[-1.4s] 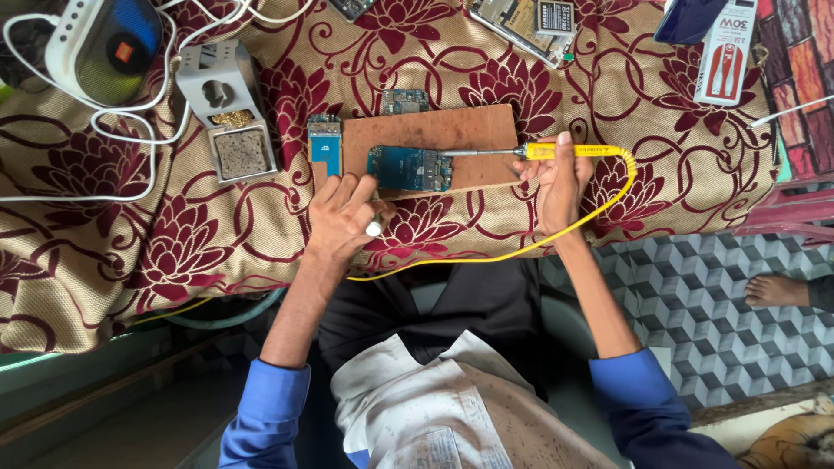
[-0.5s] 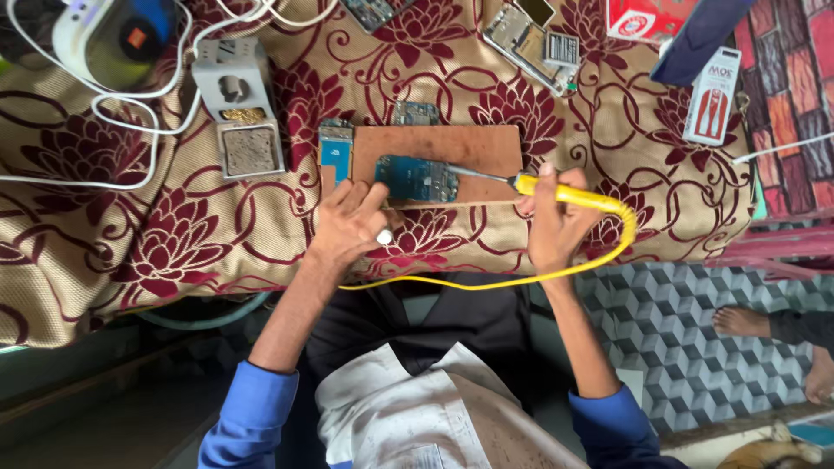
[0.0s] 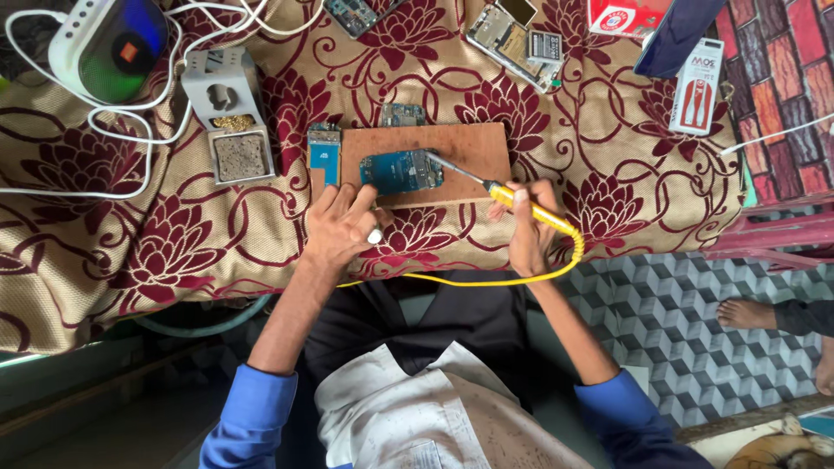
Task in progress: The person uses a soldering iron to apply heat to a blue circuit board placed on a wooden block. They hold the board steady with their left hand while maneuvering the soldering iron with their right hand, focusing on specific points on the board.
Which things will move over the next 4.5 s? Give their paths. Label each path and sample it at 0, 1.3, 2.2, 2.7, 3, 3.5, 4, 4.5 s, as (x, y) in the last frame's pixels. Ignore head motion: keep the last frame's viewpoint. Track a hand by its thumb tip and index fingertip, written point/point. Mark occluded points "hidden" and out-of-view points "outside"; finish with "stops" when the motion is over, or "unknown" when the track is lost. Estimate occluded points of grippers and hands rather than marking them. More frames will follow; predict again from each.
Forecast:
yellow soldering iron: (503, 195) (476, 250) (480, 240) (485, 234) (486, 233) (494, 230) (495, 227) (481, 227)
right hand: (522, 190)/(511, 191) (470, 262)/(484, 245) (471, 255)/(483, 237) (479, 245)/(492, 231) (486, 235)/(497, 230) (506, 225)/(516, 243) (507, 225)/(517, 243) (493, 227)/(502, 243)

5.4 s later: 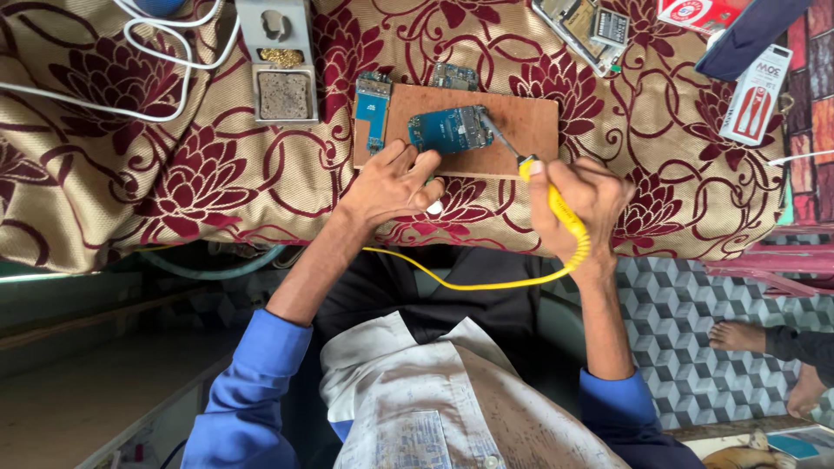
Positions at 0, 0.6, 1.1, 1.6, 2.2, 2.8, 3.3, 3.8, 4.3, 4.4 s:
yellow soldering iron: (532, 171) (509, 170) (553, 173) (576, 176) (572, 168) (575, 183) (573, 164) (567, 162) (551, 180) (557, 173)
blue circuit board: (450, 129) (445, 122) (456, 131) (458, 134) (454, 133) (454, 146) (449, 143) (454, 149) (445, 144) (447, 141)
green screwdriver with white cap: (433, 201) (431, 199) (428, 193) (428, 193) (427, 191) (416, 179) (414, 179) (398, 158) (410, 170) (410, 174)
left hand: (426, 186)/(409, 193) (426, 186)/(409, 193) (430, 182)/(426, 179) (435, 173)/(423, 177) (436, 178)/(418, 177) (426, 164)/(412, 171) (420, 170)/(414, 180) (410, 147)/(403, 155) (421, 167)/(415, 166) (421, 172)/(416, 172)
right hand: (537, 165)/(551, 190) (512, 173)/(528, 197) (566, 169)/(566, 194) (614, 188)/(585, 198) (592, 177)/(592, 174) (602, 188)/(597, 188) (596, 166)/(595, 157) (573, 138)/(585, 164) (550, 183)/(565, 174) (562, 174)/(573, 169)

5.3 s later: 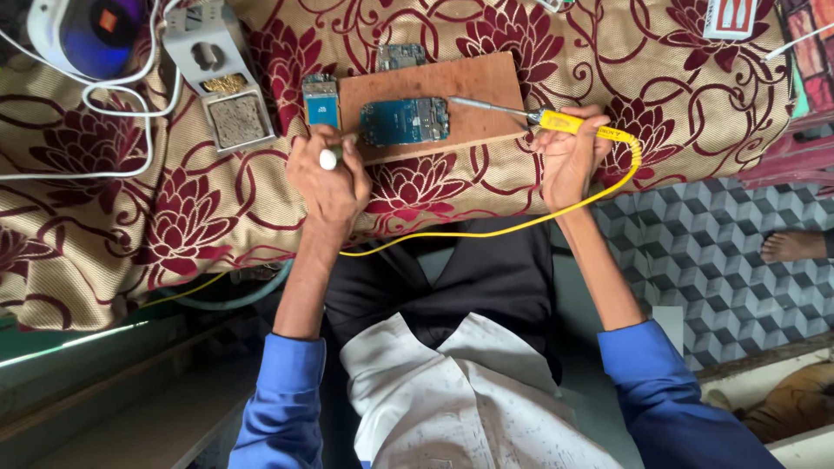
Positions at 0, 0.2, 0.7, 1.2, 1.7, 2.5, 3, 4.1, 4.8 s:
yellow soldering iron: (555, 121) (541, 127) (540, 130) (539, 123) (539, 132) (536, 137) (544, 140) (539, 138) (536, 135)
green screwdriver with white cap: (334, 154) (350, 161) (356, 163) (360, 170) (362, 170) (364, 177) (368, 180) (356, 165) (364, 185)
left hand: (348, 143)/(346, 145) (361, 148)/(355, 152) (370, 154)/(362, 160) (373, 158)/(362, 161) (378, 156)/(363, 161) (380, 168)/(367, 173) (371, 159)/(364, 168) (359, 152)/(359, 158) (368, 168)/(366, 165)
right hand: (603, 122)/(570, 116) (581, 123)/(556, 118) (577, 126)/(555, 122) (580, 111)/(550, 125) (576, 130)/(558, 127) (583, 128)/(556, 135) (589, 120)/(564, 137) (577, 114)/(556, 132) (580, 114)/(554, 129)

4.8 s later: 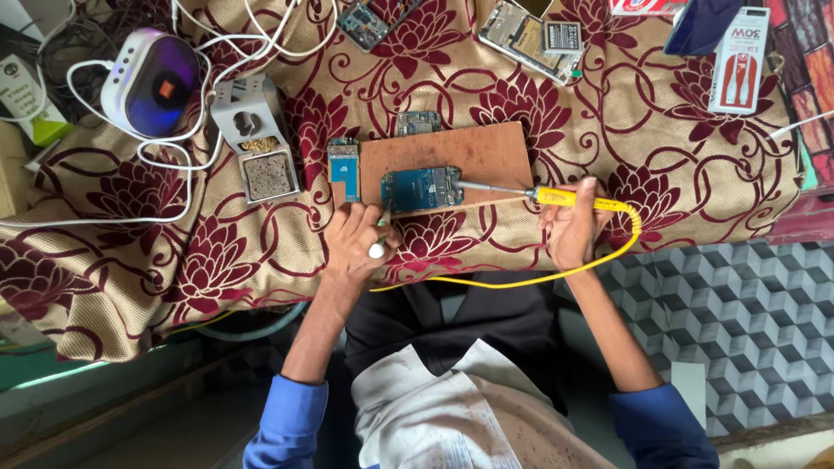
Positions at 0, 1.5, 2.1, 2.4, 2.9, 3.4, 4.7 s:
right hand: (593, 180)/(569, 190) (606, 177)/(584, 198) (598, 180)/(576, 201) (598, 182)/(579, 201) (601, 178)/(577, 200) (603, 177)/(576, 199) (601, 185)/(574, 189)

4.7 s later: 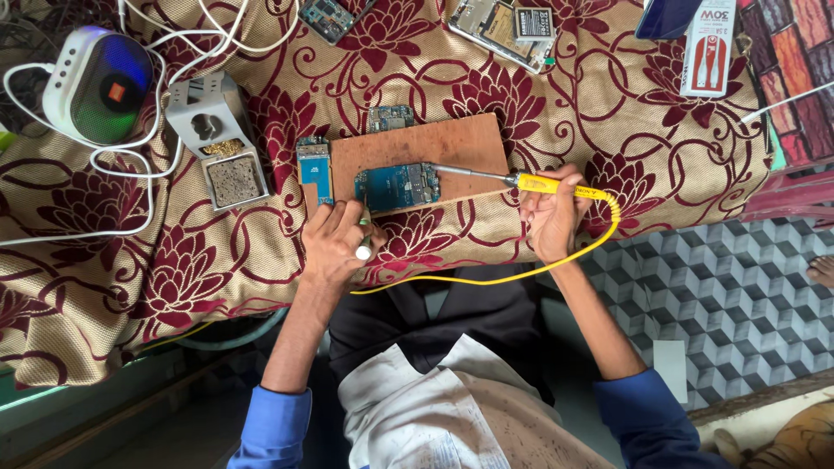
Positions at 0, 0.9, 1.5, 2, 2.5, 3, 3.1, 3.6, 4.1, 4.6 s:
yellow soldering iron: (532, 182) (520, 188) (521, 190) (517, 192) (526, 190) stops
right hand: (575, 176)/(549, 181) (551, 173)/(536, 183) (548, 174)/(531, 186) (545, 176)/(533, 189) (565, 177)/(539, 186) (571, 178)/(551, 182) (570, 176)/(549, 183) (560, 176)/(540, 183) (556, 182)/(540, 185) (557, 177)/(548, 188)

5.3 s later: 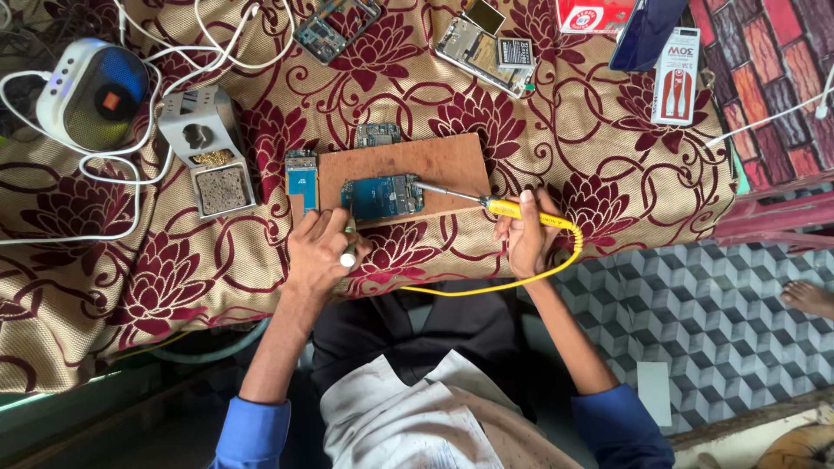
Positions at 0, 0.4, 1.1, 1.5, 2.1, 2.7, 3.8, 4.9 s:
yellow soldering iron: (500, 207) (499, 207) (515, 206) (510, 211) (507, 206) (522, 187) (521, 166) (471, 134)
right hand: (527, 195)/(514, 206) (527, 194)/(515, 208) (545, 194)/(539, 208) (537, 196)/(535, 212) (534, 190)/(530, 209) (549, 198)/(535, 181) (549, 152)/(531, 165) (483, 117)/(484, 136)

